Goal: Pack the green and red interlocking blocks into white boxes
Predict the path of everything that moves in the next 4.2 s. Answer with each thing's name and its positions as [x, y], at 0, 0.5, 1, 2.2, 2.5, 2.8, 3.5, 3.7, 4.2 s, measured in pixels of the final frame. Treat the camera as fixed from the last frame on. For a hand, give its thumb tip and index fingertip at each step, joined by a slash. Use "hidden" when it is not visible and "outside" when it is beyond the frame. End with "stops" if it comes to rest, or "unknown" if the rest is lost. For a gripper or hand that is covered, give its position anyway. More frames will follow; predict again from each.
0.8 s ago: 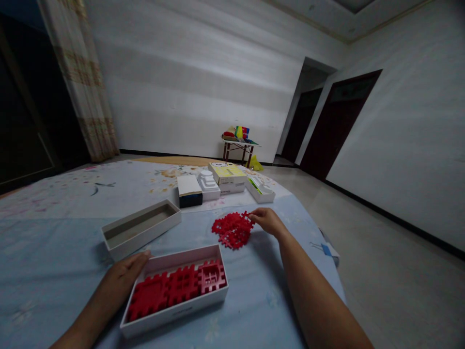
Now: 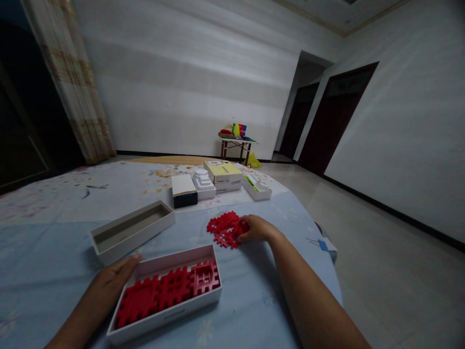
first bunch of red interlocking blocks: [238, 230] [231, 233] [233, 240] [188, 244] [158, 269] stops
left hand: [142, 257]/[148, 262] [143, 257]/[149, 264] [144, 257]/[148, 268] [142, 257]/[147, 274] [134, 255]/[150, 266] [141, 256]/[148, 273] [150, 262]/[157, 260] stops
right hand: [240, 241]/[240, 229] [227, 248]/[233, 233] [235, 256]/[230, 243] [194, 250]/[176, 236] [161, 276]/[139, 256] [199, 235]/[190, 226] [224, 231]/[223, 216] [231, 233]/[228, 226] [221, 222]/[217, 219]

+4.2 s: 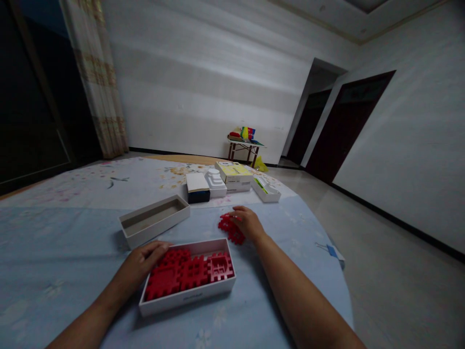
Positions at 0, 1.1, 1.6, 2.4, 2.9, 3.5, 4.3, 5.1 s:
second bunch of red interlocking blocks: [232, 227] [239, 226] [237, 228] [211, 235] [205, 251] [196, 253] [196, 249] [196, 249]
left hand: [170, 246]/[176, 248] [171, 246]/[175, 250] [170, 246]/[176, 252] [163, 240]/[178, 248] stops
right hand: [233, 219]/[229, 216] [237, 223]/[245, 218] [231, 225]/[240, 218] [210, 239]/[218, 238] [207, 255]/[207, 251] [206, 253]/[201, 244] [248, 217]/[246, 211] [257, 232]/[251, 217]

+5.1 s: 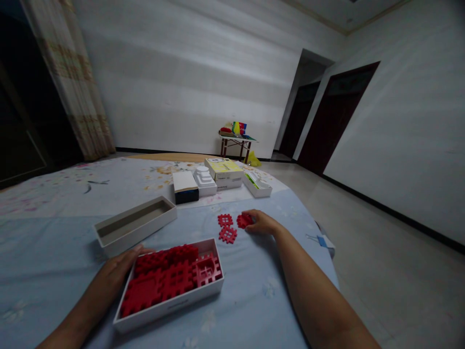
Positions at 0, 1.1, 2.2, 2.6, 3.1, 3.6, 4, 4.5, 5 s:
third bunch of red interlocking blocks: [244, 221] [235, 227] [236, 227] [206, 236] [207, 241] [204, 241] [208, 232] [206, 237] [204, 240]
right hand: [247, 229]/[242, 214] [229, 231]/[229, 230] [238, 227]/[235, 222] [211, 239]/[204, 227] [208, 246]/[198, 238] [206, 242]/[195, 236] [212, 233]/[203, 224] [209, 239]/[200, 229] [205, 243]/[196, 234]

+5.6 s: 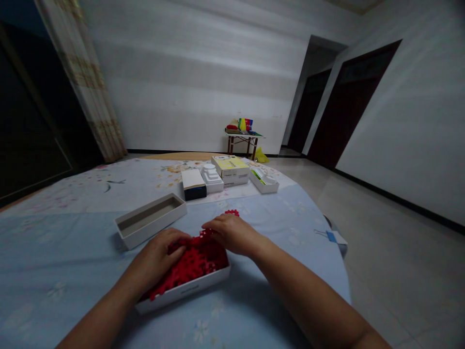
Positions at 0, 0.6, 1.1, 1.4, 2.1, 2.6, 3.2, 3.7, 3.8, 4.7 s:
single red interlocking block: [232, 213] [232, 213] [232, 213] [232, 213] [232, 213] [231, 217] [229, 220] [231, 219] [231, 219] [211, 240]
left hand: [186, 247]/[195, 243] [215, 273]/[218, 259] [202, 276]/[210, 256] [163, 289]/[169, 261] [155, 288]/[158, 269] [138, 228]/[140, 234] [154, 241]/[158, 245] [167, 247]/[172, 247] stops
right hand: [212, 235]/[202, 231] [210, 240]/[200, 235] [213, 247]/[201, 236] [212, 242]/[205, 239] [224, 217]/[220, 213] [232, 224]/[230, 213] [229, 224]/[229, 221] [234, 213]/[235, 218] [234, 212]/[235, 217] [208, 240]/[206, 244]

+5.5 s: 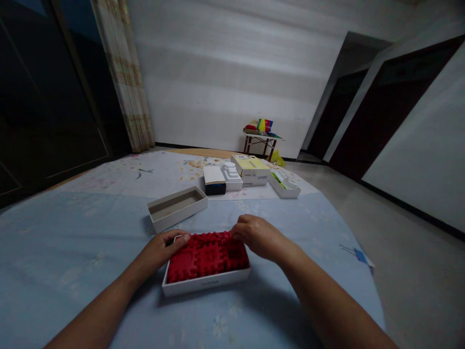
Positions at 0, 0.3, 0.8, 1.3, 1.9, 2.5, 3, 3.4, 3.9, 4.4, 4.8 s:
white box lid: [178, 207] [178, 207] [178, 207] [178, 207] [178, 207] [178, 207] [186, 215] [193, 223] [216, 202] [224, 236] [211, 245]
left hand: [192, 237]/[195, 238] [192, 237]/[195, 238] [191, 234]/[192, 227] [231, 286]/[236, 270] [219, 264]/[228, 249] [164, 219]/[161, 214] unknown
right hand: [235, 237]/[235, 243] [231, 239]/[230, 242] [230, 237]/[228, 238] [231, 237]/[230, 238] [237, 225]/[236, 227] [232, 234]/[231, 236] [246, 213]/[245, 219] [242, 212]/[230, 202] [267, 199]/[234, 205] [276, 253]/[250, 218] [256, 251]/[241, 216]

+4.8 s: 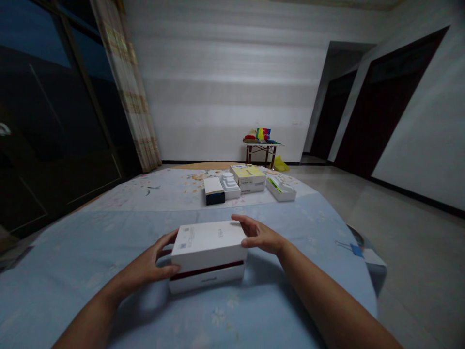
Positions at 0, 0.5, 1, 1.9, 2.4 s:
white box lid: [209, 245] [206, 248] [205, 252] [204, 253] [203, 254]
left hand: [177, 263]/[183, 230] [174, 277]/[178, 231] [176, 287]/[179, 235] [174, 284]/[181, 235] [169, 289]/[180, 237]
right hand: [245, 247]/[233, 219] [242, 255]/[230, 226] [241, 258]/[229, 226] [241, 260]/[232, 220] [240, 264]/[230, 225]

